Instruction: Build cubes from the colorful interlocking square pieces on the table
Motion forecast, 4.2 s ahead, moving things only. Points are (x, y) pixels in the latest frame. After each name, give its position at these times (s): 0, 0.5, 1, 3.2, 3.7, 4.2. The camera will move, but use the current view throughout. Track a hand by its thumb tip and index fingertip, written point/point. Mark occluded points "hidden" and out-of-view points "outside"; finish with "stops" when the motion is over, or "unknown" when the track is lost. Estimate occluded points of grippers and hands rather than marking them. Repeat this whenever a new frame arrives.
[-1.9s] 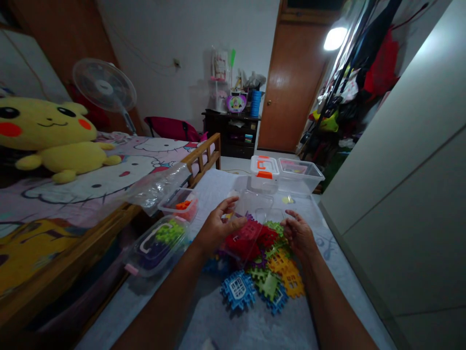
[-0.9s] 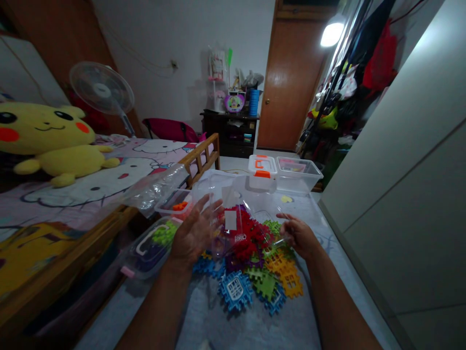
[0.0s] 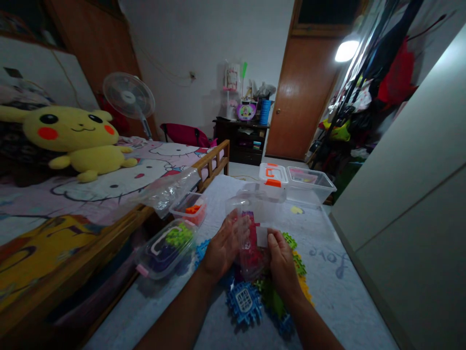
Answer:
clear plastic tub with label: (250, 235) (249, 230) (237, 220) hidden hidden (245, 185)
left hand: (231, 219)/(237, 210) (246, 238)/(228, 205) (231, 221)/(217, 204) (237, 228)/(237, 223) (238, 228)/(239, 224) (240, 229)/(241, 228)
right hand: (269, 233)/(264, 235) (271, 234)/(270, 241) (263, 239)/(267, 244) unknown

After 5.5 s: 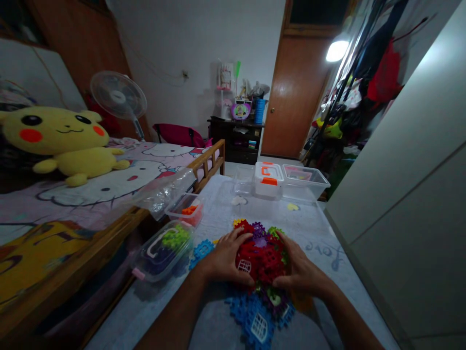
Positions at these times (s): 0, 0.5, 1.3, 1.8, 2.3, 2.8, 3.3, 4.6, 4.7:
small clear lidless box: (185, 209) (185, 209) (194, 210) (209, 201) (294, 242) (284, 248) (302, 230) (237, 203) (234, 201)
pile of colorful interlocking squares: (259, 268) (260, 271) (265, 291) stops
bunch of orange interlocking squares: (189, 212) (189, 212) (197, 213) (215, 202) (292, 242) (280, 247) (275, 246) (278, 262) (278, 262)
left hand: (250, 288)/(252, 236) (247, 248)/(250, 232) (198, 213)/(195, 212) (212, 205)/(210, 206) (281, 251)/(278, 260) (255, 234)/(266, 230) (272, 268)/(275, 240) unknown
right hand: (275, 285)/(275, 234) (282, 264)/(269, 245) (287, 250)/(281, 239) (289, 248)/(285, 236) (297, 261)/(295, 224) (294, 258)/(293, 228) (317, 239)/(309, 224) (298, 247)/(301, 226) (297, 247)/(300, 226)

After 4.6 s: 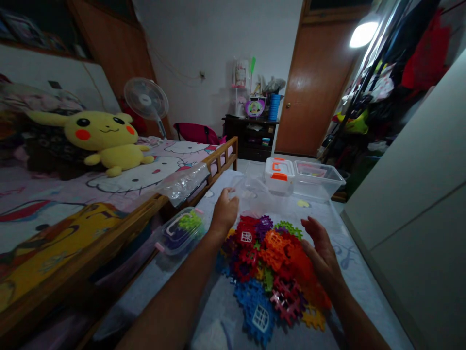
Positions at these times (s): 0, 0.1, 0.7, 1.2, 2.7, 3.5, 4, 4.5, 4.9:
small clear lidless box: (245, 194) (243, 193) hidden hidden (218, 193) stops
clear box with pink latches: (181, 233) (181, 233) (181, 233) (181, 233) (276, 245) (279, 247) (282, 243) (279, 239) (278, 238)
clear lid with white handle: (181, 227) (181, 227) (181, 227) (181, 227) (272, 236) (278, 243) (282, 240) stops
bunch of green and purple interlocking squares: (185, 227) (185, 227) hidden hidden (286, 234) (276, 245) (280, 243) stops
right hand: (303, 240)/(308, 220) (302, 240)/(308, 220) (302, 239)/(304, 224) (301, 239)/(303, 224) (290, 247)/(290, 231) (302, 238)/(294, 239) (308, 234)/(299, 235) unknown

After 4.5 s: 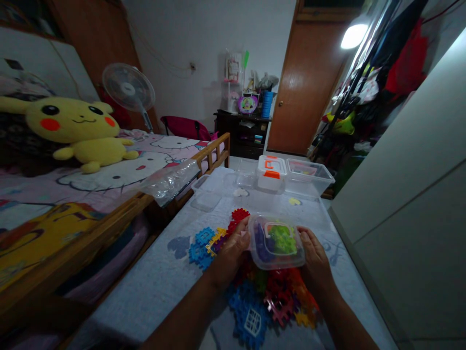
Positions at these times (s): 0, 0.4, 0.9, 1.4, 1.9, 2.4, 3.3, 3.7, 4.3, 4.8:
clear box with pink latches: (275, 245) (273, 248) (264, 247) (263, 248) (260, 245) (248, 238) (237, 222) (206, 214) (245, 225) (262, 236)
clear lid with white handle: (277, 241) (275, 244) (269, 243) (269, 245) (270, 241) (308, 225) (293, 228) (292, 229) (291, 239) (280, 232)
bunch of green and purple interlocking squares: (275, 242) (274, 245) (267, 241) (266, 242) (263, 240) (249, 237) (252, 238) (245, 256) stops
left hand: (249, 233)/(255, 217) (270, 285)/(257, 218) (264, 263)/(259, 223) (262, 265)/(260, 225) (262, 264)/(254, 220) (248, 244)/(235, 214) (251, 216)/(241, 193) (210, 200)/(203, 185) (230, 222)/(231, 196) (250, 247)/(250, 207)

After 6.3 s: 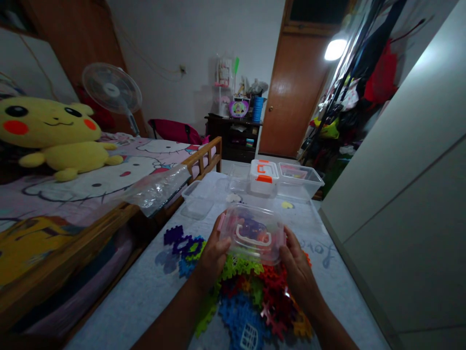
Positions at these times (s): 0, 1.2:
left hand: (229, 237)/(229, 211) (240, 236)/(235, 210)

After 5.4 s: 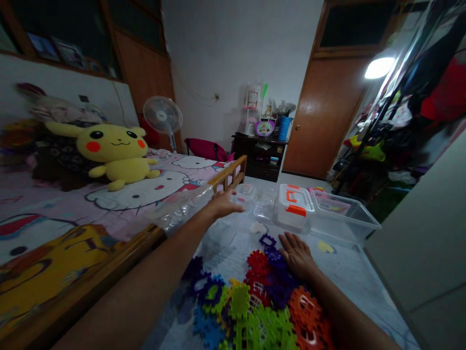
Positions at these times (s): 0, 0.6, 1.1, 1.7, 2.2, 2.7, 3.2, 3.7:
small clear lidless box: (221, 233) (232, 217) (234, 213) stops
pile of colorful interlocking squares: (256, 306) (256, 306) (256, 306) (259, 328) outside outside outside outside
bunch of orange interlocking squares: (307, 316) (307, 316) (307, 316) (307, 316) outside (320, 344) (308, 331) (310, 312)
bunch of green and purple interlocking squares: (258, 324) (258, 324) (258, 324) (257, 315) (254, 323) (262, 322) (259, 314) (259, 303)
right hand: (282, 250)/(280, 237) (282, 250)/(280, 237) (282, 250)/(280, 236) (260, 259)/(262, 246) (275, 328)/(268, 289) outside/(310, 294) (309, 340)/(290, 290) (310, 319)/(305, 291)

